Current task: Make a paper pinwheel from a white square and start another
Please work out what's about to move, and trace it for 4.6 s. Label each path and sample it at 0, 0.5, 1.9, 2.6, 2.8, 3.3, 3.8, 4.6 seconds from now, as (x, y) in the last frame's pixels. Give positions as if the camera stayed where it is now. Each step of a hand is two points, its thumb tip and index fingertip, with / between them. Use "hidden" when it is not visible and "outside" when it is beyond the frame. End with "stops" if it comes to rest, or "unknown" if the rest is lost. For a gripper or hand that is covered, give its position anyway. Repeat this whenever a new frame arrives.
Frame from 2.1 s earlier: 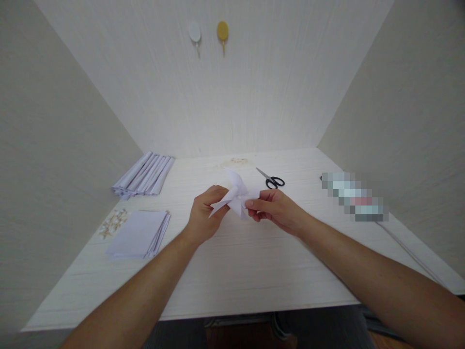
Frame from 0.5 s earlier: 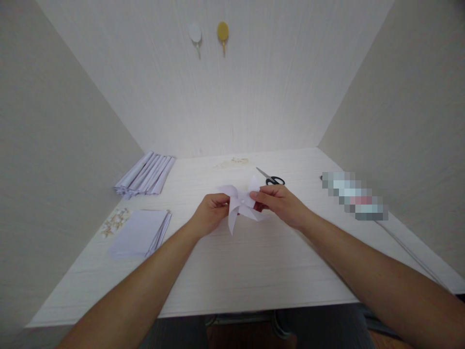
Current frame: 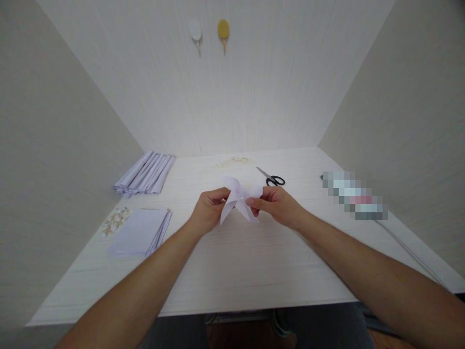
left hand: (243, 203)/(243, 199) (241, 202)/(238, 199) (244, 204)/(244, 201) (246, 210)/(242, 211) (246, 212)/(243, 212) (245, 209)/(248, 207) (244, 207)/(248, 205) (244, 204)/(243, 203)
right hand: (245, 201)/(253, 210) (247, 196)/(247, 205) (250, 191)/(258, 201) (248, 200)/(248, 200) (249, 204)/(249, 202) (247, 205)/(253, 205) (250, 195)/(257, 205) (249, 198)/(256, 196)

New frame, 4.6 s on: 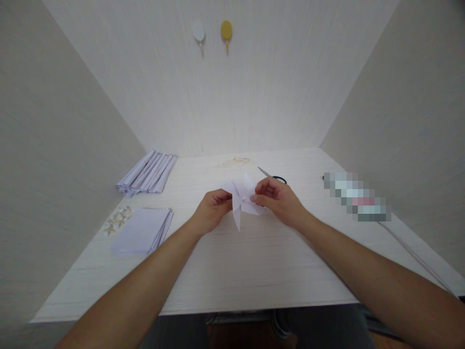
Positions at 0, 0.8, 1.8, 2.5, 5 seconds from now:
white paper pinwheel head: (243, 200) (247, 203) (248, 201) (216, 242) (225, 189)
left hand: (245, 204)/(245, 203) (240, 207)/(243, 209) (237, 205)/(237, 209) (192, 246)/(188, 252) (152, 181)/(145, 176)
right hand: (251, 198)/(257, 196) (246, 205)/(248, 207) (239, 204)/(242, 203) (204, 252)/(203, 250) (223, 189)/(226, 193)

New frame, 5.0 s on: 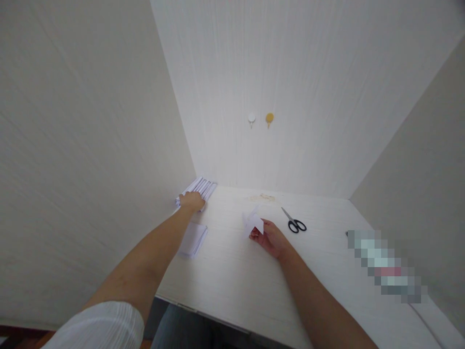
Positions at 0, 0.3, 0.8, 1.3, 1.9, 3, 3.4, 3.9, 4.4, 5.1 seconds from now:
white paper pinwheel head: (254, 224) (253, 223) (252, 224) (252, 223) (247, 229) (293, 300) (309, 297) (303, 298) (268, 285) (265, 291)
rolled white paper stick: hidden hidden hidden hidden (201, 196) (268, 292) (265, 289) (246, 287) (220, 298) (222, 308)
right hand: (253, 224)/(254, 227) (253, 224)/(253, 226) (252, 225)/(251, 225) (252, 225)/(252, 226) (247, 232)/(248, 233) (299, 312)/(301, 312) (315, 304)/(317, 310) (307, 306)/(310, 312) (270, 293)/(273, 295) (267, 295)/(270, 300)

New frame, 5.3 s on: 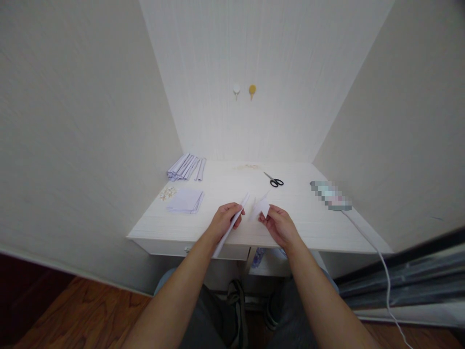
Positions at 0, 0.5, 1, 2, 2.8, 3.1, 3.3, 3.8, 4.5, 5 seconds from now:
white paper pinwheel head: (260, 207) (260, 208) (258, 210) (258, 209) (259, 209) (256, 211) (254, 210) stops
rolled white paper stick: (232, 225) (233, 227) (235, 228) (235, 229) (237, 230) (237, 236) (241, 239) stops
left hand: (242, 205)/(244, 215) (245, 209)/(246, 218) (247, 212)/(247, 219) (249, 215)/(248, 220) (248, 212)/(246, 221) stops
right hand: (262, 208)/(264, 213) (261, 208)/(263, 213) (261, 209)/(262, 213) (261, 209)/(262, 214) (260, 210)/(262, 214) (257, 213)/(258, 216) (255, 213)/(257, 216) (253, 214)/(255, 217) stops

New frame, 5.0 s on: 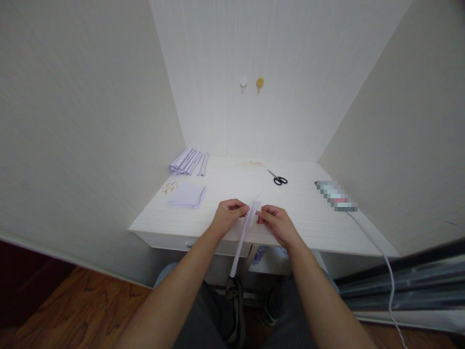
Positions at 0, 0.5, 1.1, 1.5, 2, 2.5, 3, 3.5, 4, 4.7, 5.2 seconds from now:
white paper pinwheel head: (255, 208) (255, 209) (258, 207) (256, 207) (254, 207) (247, 199) (237, 193) (233, 190) (238, 185) (242, 184) (237, 183)
rolled white paper stick: (242, 238) (244, 239) (256, 242) (252, 243) (252, 240) (254, 233) (253, 227) (252, 224) (253, 218) (251, 219) (249, 217)
left hand: (250, 208)/(248, 211) (250, 208)/(247, 211) (254, 212)/(252, 214) (254, 212)/(251, 215) (253, 211)/(249, 215) (246, 206)/(245, 208) (238, 200)/(236, 202) (236, 198)/(233, 201) (248, 209)/(245, 211) (249, 207)/(245, 216) (247, 204)/(243, 213)
right hand: (255, 212)/(259, 217) (255, 210)/(257, 216) (259, 207)/(261, 212) (258, 210)/(258, 211) (258, 209)/(257, 210) (253, 213)/(253, 217) (250, 217)/(250, 226) (247, 222)/(248, 230) (248, 218)/(250, 224) (249, 217)/(244, 220) (247, 218)/(245, 219)

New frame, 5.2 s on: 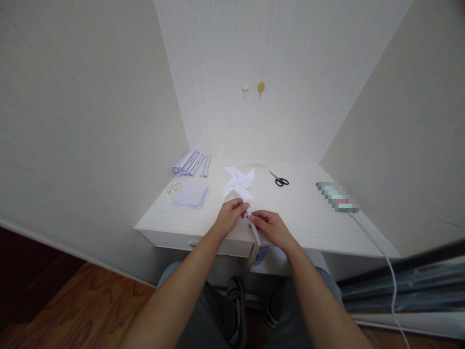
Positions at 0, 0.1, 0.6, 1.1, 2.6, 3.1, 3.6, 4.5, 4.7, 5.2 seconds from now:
white paper pinwheel head: (239, 183) (237, 182) (232, 181) (234, 182) (255, 165) (259, 161) (290, 149) (321, 153) (319, 155) (316, 157)
rolled white paper stick: (251, 216) (250, 215) (246, 214) (246, 213) (258, 192) (264, 188) (295, 172) (322, 172) stops
left hand: (249, 204)/(245, 213) (248, 203)/(243, 212) (244, 199)/(238, 209) (246, 200)/(240, 211) (262, 183)/(255, 192) (259, 177)/(257, 184) (258, 174)/(256, 180) stops
right hand: (249, 217)/(247, 219) (250, 218)/(249, 217) (247, 227)/(255, 227) (247, 225)/(257, 228) (259, 196)/(262, 199) (262, 190)/(264, 195) (292, 172)/(295, 176) (316, 174)/(320, 175) (317, 176)/(320, 177) (321, 175)/(326, 174)

